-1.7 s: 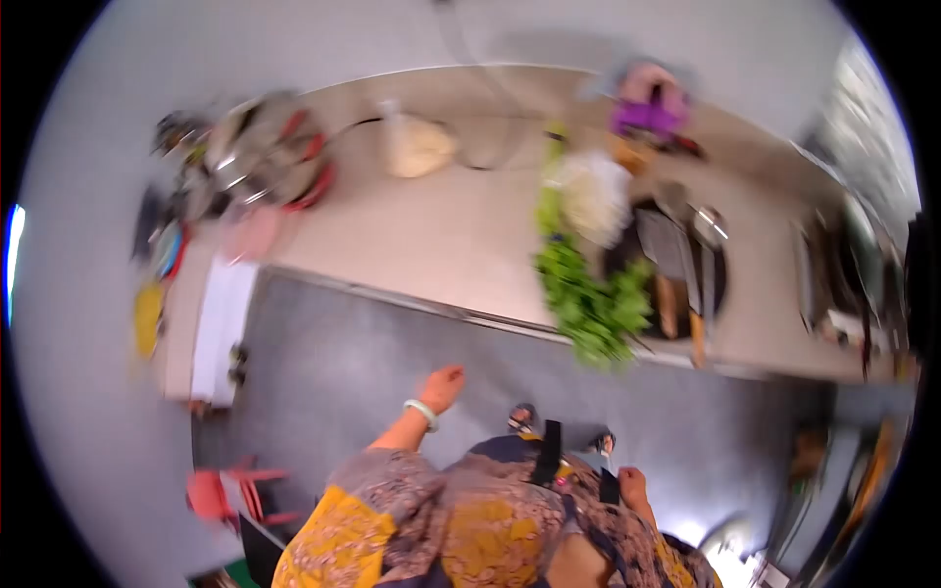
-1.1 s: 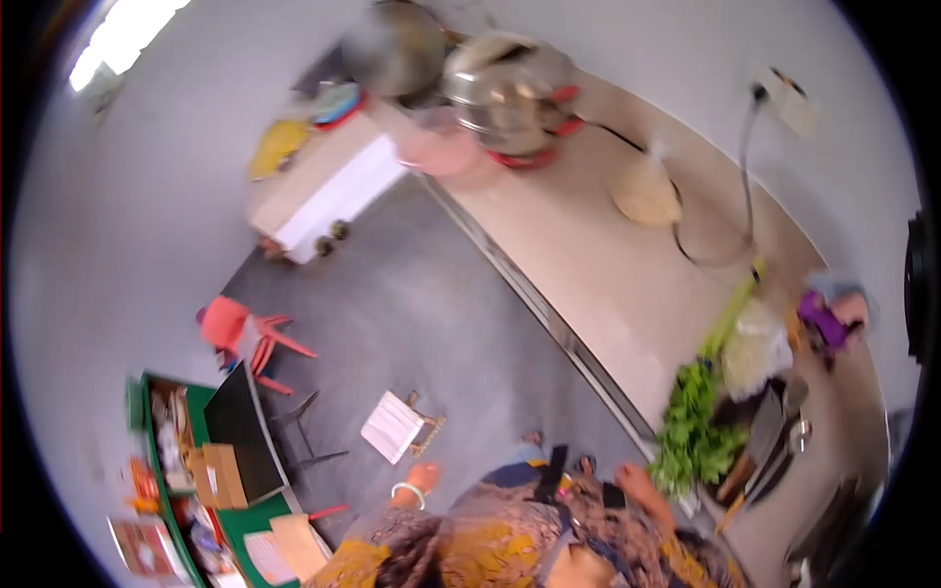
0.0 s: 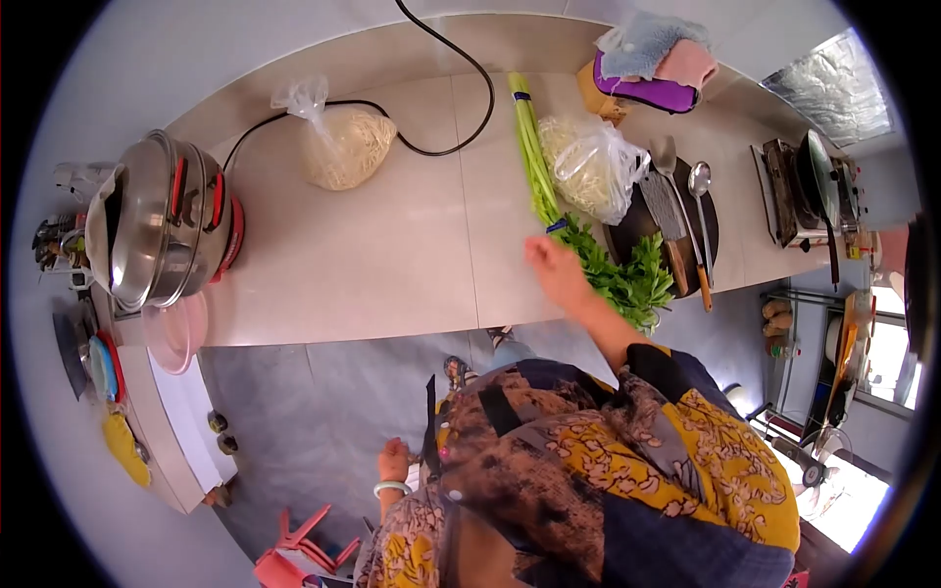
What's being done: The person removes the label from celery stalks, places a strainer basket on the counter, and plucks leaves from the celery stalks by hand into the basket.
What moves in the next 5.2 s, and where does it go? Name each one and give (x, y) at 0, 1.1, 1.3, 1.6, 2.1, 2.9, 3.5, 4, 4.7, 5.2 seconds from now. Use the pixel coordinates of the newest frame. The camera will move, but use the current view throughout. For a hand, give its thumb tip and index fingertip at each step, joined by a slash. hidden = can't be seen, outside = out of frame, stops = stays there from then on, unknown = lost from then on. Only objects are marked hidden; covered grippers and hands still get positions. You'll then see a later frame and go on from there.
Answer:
celery bunch: (550, 210) (545, 237) (549, 266) (527, 297) (455, 361) (436, 429) (440, 434) (437, 434) (434, 421) (433, 427)
white price label: hidden (510, 106) (529, 123) (537, 155) (526, 307) (481, 441) (486, 437) (474, 427) (469, 412) (483, 417)
blue tape band: (522, 97) (524, 103) (551, 124) (565, 166) (491, 302) (458, 420) (467, 424) (460, 422) (454, 399) (459, 409)
blue tape band: (556, 226) (545, 272) hidden hidden hidden hidden hidden hidden hidden hidden
left hand: (403, 444)/(399, 439) (417, 355)/(413, 343) (485, 263)/(486, 252) (559, 276)/(568, 246) (488, 437)/(481, 402) (437, 491)/(437, 446) (443, 491)/(447, 447) (442, 484)/(445, 447) (441, 466)/(435, 431) (440, 470)/(440, 431)
right hand: (530, 253)/(529, 247) (545, 265)/(542, 243) (546, 321)/(548, 286) (518, 396)/(528, 352) (513, 414)/(513, 389) (514, 442)/(502, 429) (508, 436)/(498, 417) (493, 423)/(482, 411) (484, 419)/(477, 406) (497, 428)/(497, 427)

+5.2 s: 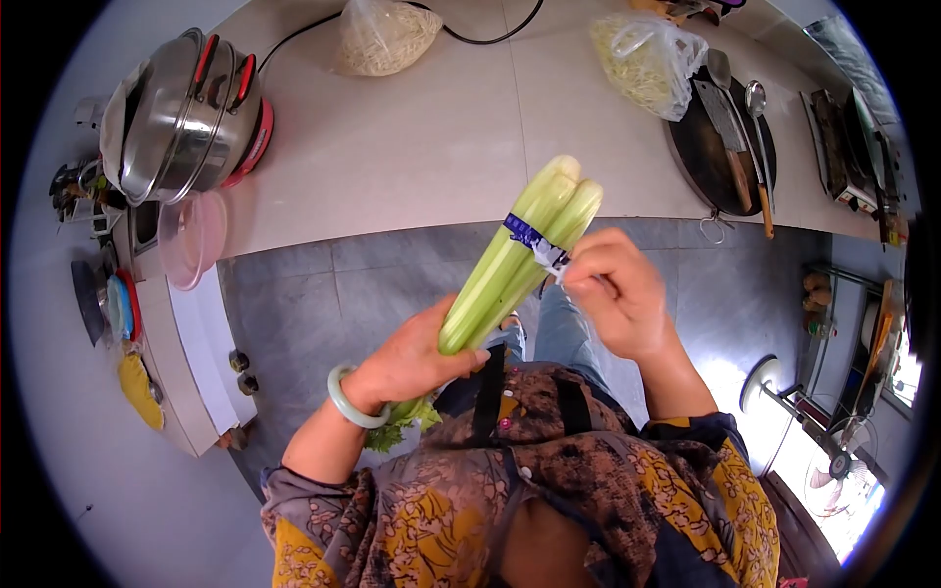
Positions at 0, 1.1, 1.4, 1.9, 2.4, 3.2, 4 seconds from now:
celery bunch: (476, 312) (478, 294) (486, 290) (479, 296) (452, 303) (501, 302) (683, 256)
white price label: (553, 259) (659, 249) (659, 241) (650, 243) (655, 247) hidden hidden
blue tape band: (523, 231) (510, 220) (515, 215) (504, 223) (471, 229) (520, 228) (687, 184)
left hand: (484, 356)/(486, 306) (488, 343)/(479, 312) (498, 337)/(488, 307) (493, 341)/(484, 315) (469, 347)/(460, 319) (512, 352)/(501, 328) (703, 299)/(681, 275)
right hand: (572, 279)/(573, 274) (696, 232)/(688, 240) (686, 230)/(687, 233) (677, 238)/(677, 237) (664, 237)/(675, 224) (758, 274)/(749, 280) (792, 203)/(788, 198)

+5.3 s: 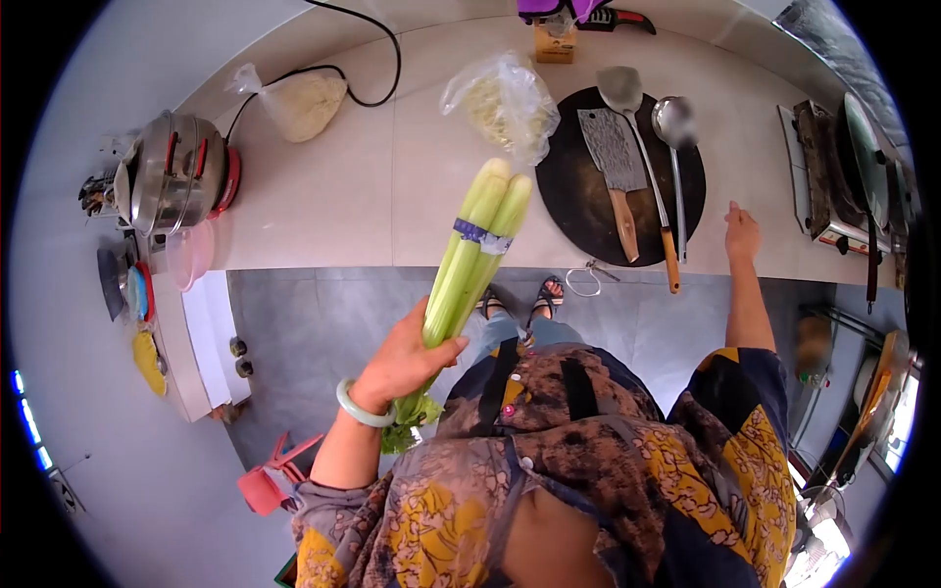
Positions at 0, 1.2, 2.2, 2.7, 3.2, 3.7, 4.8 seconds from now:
celery bunch: (451, 301) (448, 273) (496, 207) (502, 200) (500, 206) (484, 202) (489, 231)
blue tape band: (475, 234) (462, 191) (494, 134) (493, 133) (490, 137) (464, 140) (471, 171)
cleaver with wooden handle: (613, 162) (615, 157) (562, 105) (560, 102) (543, 90) (582, 86) (611, 172)
left hand: (465, 341)/(456, 310) (470, 302)/(458, 274) (519, 236)/(503, 221) (523, 227)/(501, 204) (524, 225)/(504, 206) (504, 229)/(479, 208) (508, 263)/(493, 240)
right hand: (729, 208)/(731, 217) (621, 218)/(627, 181) (548, 166)/(553, 172) (540, 163)/(548, 169) (531, 147)/(533, 151) (562, 141)/(564, 142) (528, 166)/(533, 173)

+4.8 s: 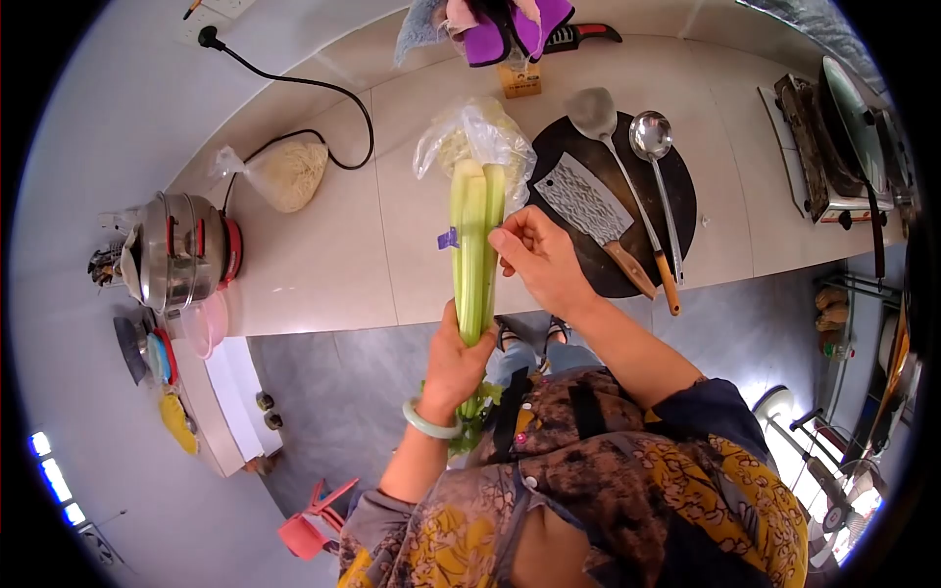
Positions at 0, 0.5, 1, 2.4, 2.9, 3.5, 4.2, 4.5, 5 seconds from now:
celery bunch: (472, 298) (469, 301) (513, 363) (477, 334) (478, 331) (462, 313) (322, 309) (324, 306) (366, 324)
blue tape band: (448, 238) (503, 235) (521, 211) (755, 224) (742, 232) (734, 239) stops
blue tape band: hidden hidden hidden hidden hidden hidden (378, 385) (402, 368) (427, 371)
left hand: (494, 328)/(479, 306) (486, 328)/(466, 302) (499, 406)/(516, 374) (484, 372)/(480, 350) (486, 366)/(482, 347) (469, 351)/(470, 328) (301, 269)/(317, 241) (278, 258)/(297, 244) (370, 323)/(368, 272)
right hand: (497, 236)/(504, 240) (515, 233)/(514, 239) (532, 195)/(531, 202) (767, 239)/(766, 233) (750, 257)/(748, 251) (757, 270)/(764, 263) (518, 323)/(508, 315) (427, 390)/(414, 328) (430, 399)/(416, 351)

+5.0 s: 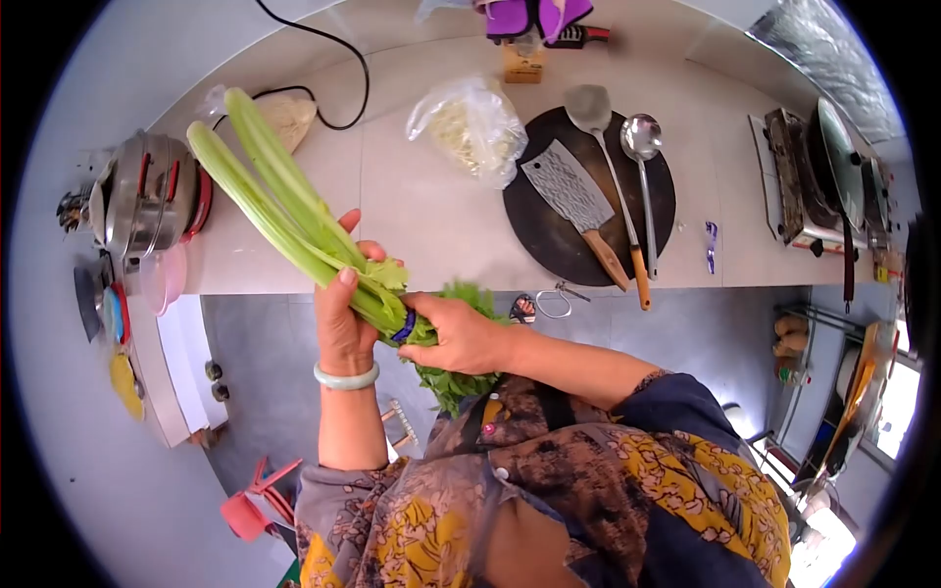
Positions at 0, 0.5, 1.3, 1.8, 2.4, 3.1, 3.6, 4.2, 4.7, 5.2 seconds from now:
celery bunch: (346, 268) (298, 258) (300, 216) (296, 211) (296, 205) (300, 205) (304, 208) (306, 216) (289, 249) (248, 253)
blue tape band: (404, 325) (374, 293) (390, 262) (385, 261) (383, 252) (389, 252) (392, 256) (391, 262) (389, 259) (334, 252)
cleaver with wooden handle: (573, 196) (572, 195) (468, 293) (471, 293) (472, 289) (467, 284) (473, 287) (469, 290) (483, 294) (574, 230)
left hand: (354, 260)/(355, 213) (319, 236)/(299, 206) (341, 198)/(311, 189) (339, 193)/(308, 186) (342, 190)/(310, 182) (351, 190)/(315, 181) (354, 192)/(320, 184) (360, 200)/(320, 189) (348, 215)/(300, 204) (269, 220)/(233, 214)
right hand: (404, 358)/(392, 305) (595, 265)/(598, 233) (536, 355)/(527, 319) (534, 347)/(528, 315) (534, 340)/(527, 314) (532, 341)/(525, 315) (540, 343)/(532, 322) (534, 344)/(530, 323) (546, 337)/(554, 324) (608, 286)/(608, 263)

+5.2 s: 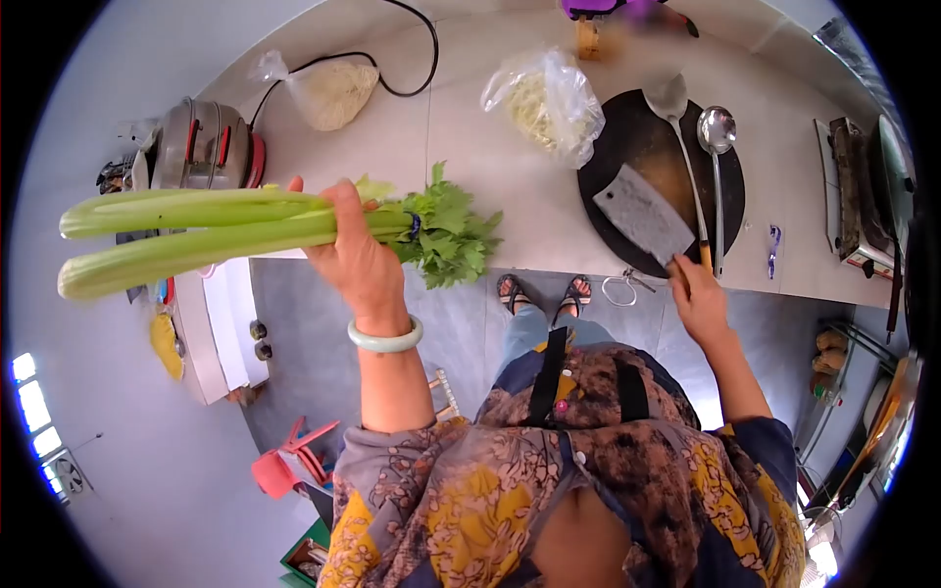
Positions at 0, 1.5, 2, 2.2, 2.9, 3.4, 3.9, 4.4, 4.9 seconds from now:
celery bunch: (316, 223) (402, 246) (409, 238) (410, 232) (423, 227) (384, 233) (388, 244) (396, 186) (395, 221)
blue tape band: (413, 226) (480, 283) (481, 280) (486, 282) (510, 236) (528, 216) (697, 209) (766, 241) (778, 251)
cleaver with wooden handle: (648, 219) (655, 193) stops
left hand: (342, 190)/(299, 181) (379, 213)/(386, 210) (397, 205)/(404, 208) (407, 201)/(410, 202) (436, 201)/(416, 180) (416, 238)/(394, 175) (409, 256)/(376, 172) (428, 161)/(394, 141) (417, 195)/(390, 173)
right hand: (677, 281)/(680, 257) (509, 286)/(491, 272) (506, 281)/(498, 271) (509, 271)/(504, 262) (518, 228)/(521, 225) (560, 195)/(564, 205) (719, 216)/(713, 212) (777, 252)/(775, 247) (789, 252)/(784, 251)

